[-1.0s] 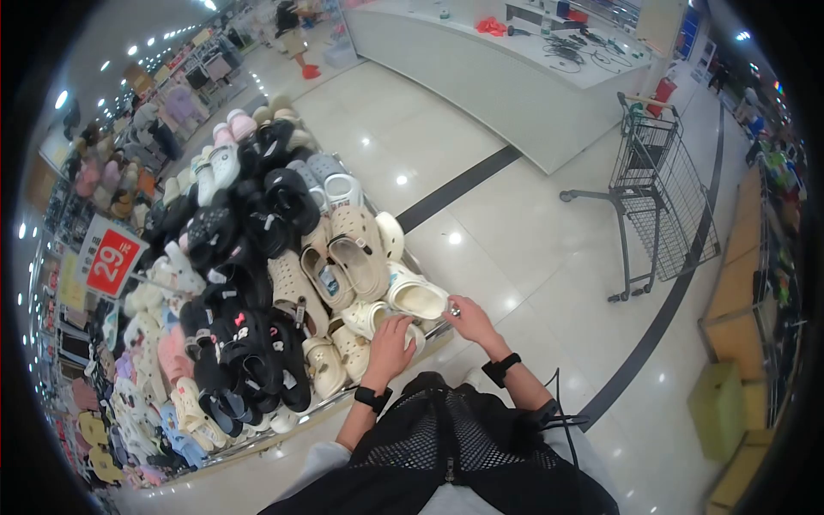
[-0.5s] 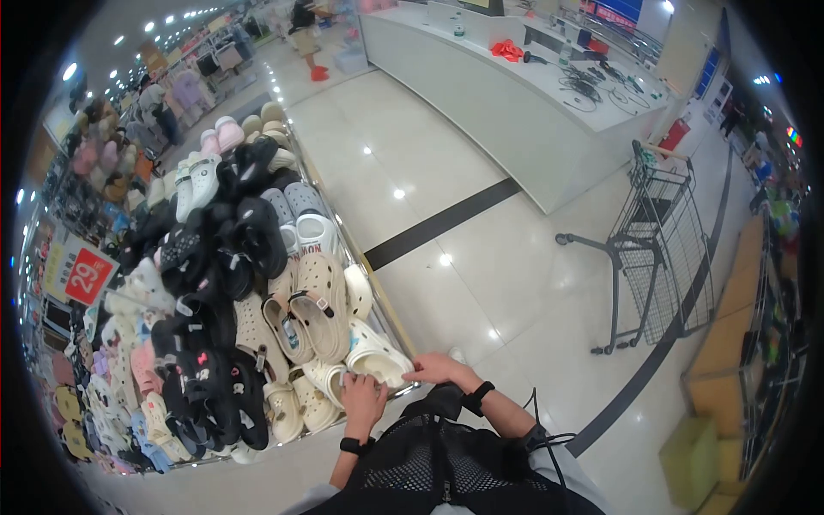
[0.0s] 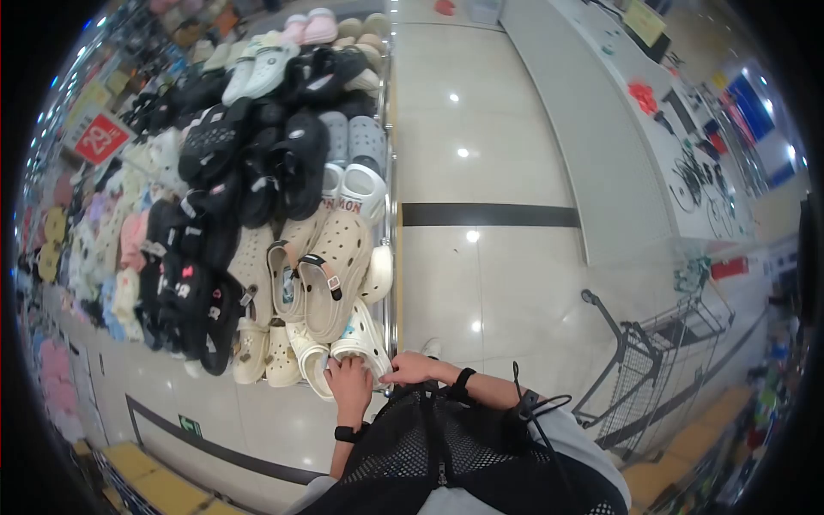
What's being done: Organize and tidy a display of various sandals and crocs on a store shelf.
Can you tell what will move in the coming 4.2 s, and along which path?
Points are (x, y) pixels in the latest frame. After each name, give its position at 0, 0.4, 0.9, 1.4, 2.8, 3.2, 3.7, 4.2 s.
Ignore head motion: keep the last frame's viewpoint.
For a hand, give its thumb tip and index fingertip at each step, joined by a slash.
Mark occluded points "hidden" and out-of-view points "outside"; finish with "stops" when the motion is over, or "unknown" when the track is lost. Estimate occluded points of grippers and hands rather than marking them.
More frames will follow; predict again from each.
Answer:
cream clog with charms: (362, 342) (362, 334) (384, 302) (412, 262) hidden hidden hidden hidden
left hand: (369, 370)/(360, 360) (364, 367)/(353, 358) (396, 275)/(386, 275) (427, 169)/(412, 156) (397, 42)/(383, 33) (388, 26)/(376, 17) (386, 18)/(366, 15) (382, 16)/(364, 18)
right hand: (380, 375)/(399, 380) (383, 375)/(405, 375) (466, 244)/(471, 253) (469, 194)/(473, 202) (422, 52)/(423, 57) (402, 21)/(393, 15) (388, 21)/(381, 22) (382, 20)/(384, 21)

